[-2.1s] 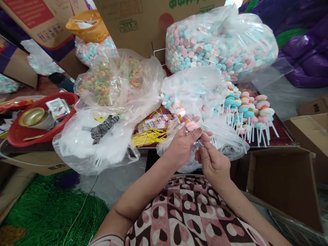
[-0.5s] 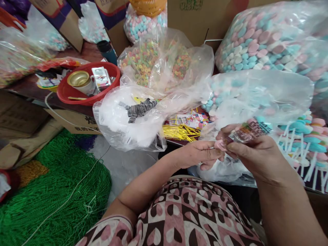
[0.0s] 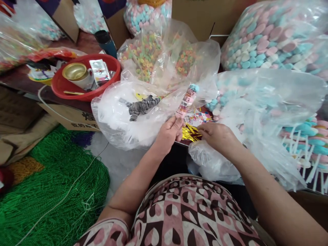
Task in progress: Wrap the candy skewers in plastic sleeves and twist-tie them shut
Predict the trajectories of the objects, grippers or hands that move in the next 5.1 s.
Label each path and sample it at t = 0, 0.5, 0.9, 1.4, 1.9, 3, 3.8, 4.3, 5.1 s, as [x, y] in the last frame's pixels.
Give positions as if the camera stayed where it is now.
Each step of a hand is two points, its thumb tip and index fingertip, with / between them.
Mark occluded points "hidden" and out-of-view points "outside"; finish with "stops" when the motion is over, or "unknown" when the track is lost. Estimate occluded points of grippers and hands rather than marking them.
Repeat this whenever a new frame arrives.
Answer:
candy skewer in printed sleeve: [187, 103] [180, 106] [180, 108] [192, 109] [204, 110] [222, 111] [228, 108] [232, 110] [245, 121]
gold twist tie: hidden hidden [198, 126] [198, 126] [200, 127] [210, 127] [213, 126] [218, 125] [220, 130]
right hand: [200, 129]/[197, 132] [194, 129]/[195, 131] [202, 125]/[199, 128] [203, 128]/[198, 129] [205, 128]/[200, 131] [212, 126]/[211, 131] [218, 128]/[214, 129] [218, 128]/[215, 130] [223, 132]/[226, 142]

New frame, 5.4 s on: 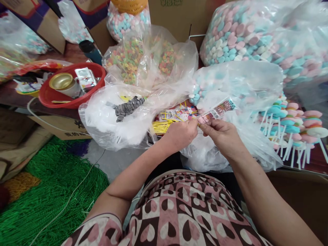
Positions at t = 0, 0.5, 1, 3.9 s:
candy skewer in printed sleeve: [216, 112] [211, 106] [217, 104] hidden
left hand: [195, 128]/[194, 129] [197, 125]/[196, 123] [199, 110]/[206, 100] [182, 106]/[182, 109]
right hand: [198, 124]/[204, 133] [197, 121]/[199, 127] [200, 121]/[204, 127] [262, 157]/[261, 153]

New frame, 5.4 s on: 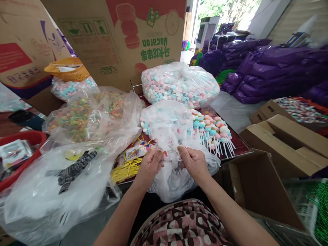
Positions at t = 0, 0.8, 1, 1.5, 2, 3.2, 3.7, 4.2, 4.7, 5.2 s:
marshmallow candy skewer: [223, 131] [223, 131] [227, 129] [226, 142] [201, 158] [200, 167] [195, 166] [189, 166] [183, 158] [181, 155]
printed clear plastic sleeve: [168, 154] [169, 143] [167, 143] [167, 148] [165, 155] [173, 163] [174, 161] [172, 162] [168, 147] [167, 139]
left hand: [162, 149]/[164, 159] [161, 144]/[159, 155] [157, 143]/[155, 156] [155, 147]/[154, 159] [151, 154]/[155, 162] [159, 157]/[163, 166] [163, 149]/[170, 148] [141, 144]/[177, 155] [177, 146]/[179, 146] [170, 152]/[176, 140]
right hand: [179, 146]/[185, 162] [228, 138]/[226, 142] [235, 138]/[229, 137] [234, 160]/[231, 154] [227, 172]/[220, 165] [227, 173]/[220, 174] [218, 173]/[211, 172] [212, 173]/[207, 177] [204, 174]/[201, 178] [198, 172]/[193, 177]

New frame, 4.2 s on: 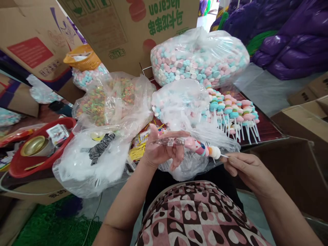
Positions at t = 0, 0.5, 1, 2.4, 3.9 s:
marshmallow candy skewer: [201, 148] [195, 140] [193, 137] [175, 138] [178, 124]
printed clear plastic sleeve: [182, 143] [178, 129] [177, 119] [166, 130] [178, 124]
left hand: [150, 125]/[188, 136] [188, 126]/[190, 128] [180, 132]/[187, 121] [176, 125]/[181, 136] [190, 138]/[193, 126]
right hand: [228, 157]/[221, 161] [218, 157]/[213, 161] [211, 155]/[205, 160] [190, 150]/[187, 153] [188, 154]/[190, 165]

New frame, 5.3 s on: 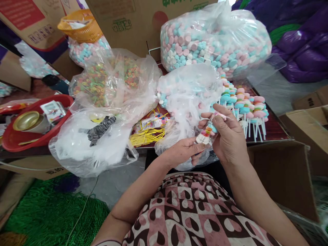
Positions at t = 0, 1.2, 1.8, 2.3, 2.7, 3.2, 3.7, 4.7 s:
marshmallow candy skewer: [209, 130] [207, 121] [201, 111] [179, 111] [177, 113] [174, 116] [171, 115] [199, 128]
printed clear plastic sleeve: [209, 130] [207, 121] [201, 113] [179, 111] [177, 113] [174, 116] [171, 115] [199, 128]
left hand: [211, 144]/[204, 151] [203, 144]/[200, 156] [197, 133]/[199, 143] [193, 129]/[199, 137] [192, 134]/[188, 143] [192, 125]/[191, 118] [186, 128]/[190, 126] [190, 146]/[193, 155]
right hand: [216, 113]/[212, 103] [197, 136]/[189, 135] [202, 135]/[196, 127] [189, 141]/[186, 147] [194, 139]/[194, 149] [189, 143]/[185, 146] [193, 141]/[194, 149] [198, 124]/[192, 115]

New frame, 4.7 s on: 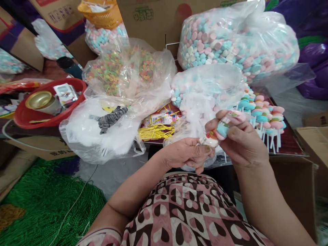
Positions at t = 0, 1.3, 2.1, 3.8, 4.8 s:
marshmallow candy skewer: [222, 129] [202, 117] [195, 115] hidden [176, 113]
printed clear plastic sleeve: [222, 129] [203, 116] [196, 114] hidden [176, 113]
gold twist tie: hidden hidden hidden [164, 123] [176, 127]
left hand: [213, 146]/[210, 156] [195, 127]/[197, 132] [188, 131]/[188, 135] unknown
right hand: [226, 124]/[214, 115] [199, 112]/[191, 115] [184, 123]/[185, 122] [169, 123]/[168, 125] [175, 127]/[178, 130]

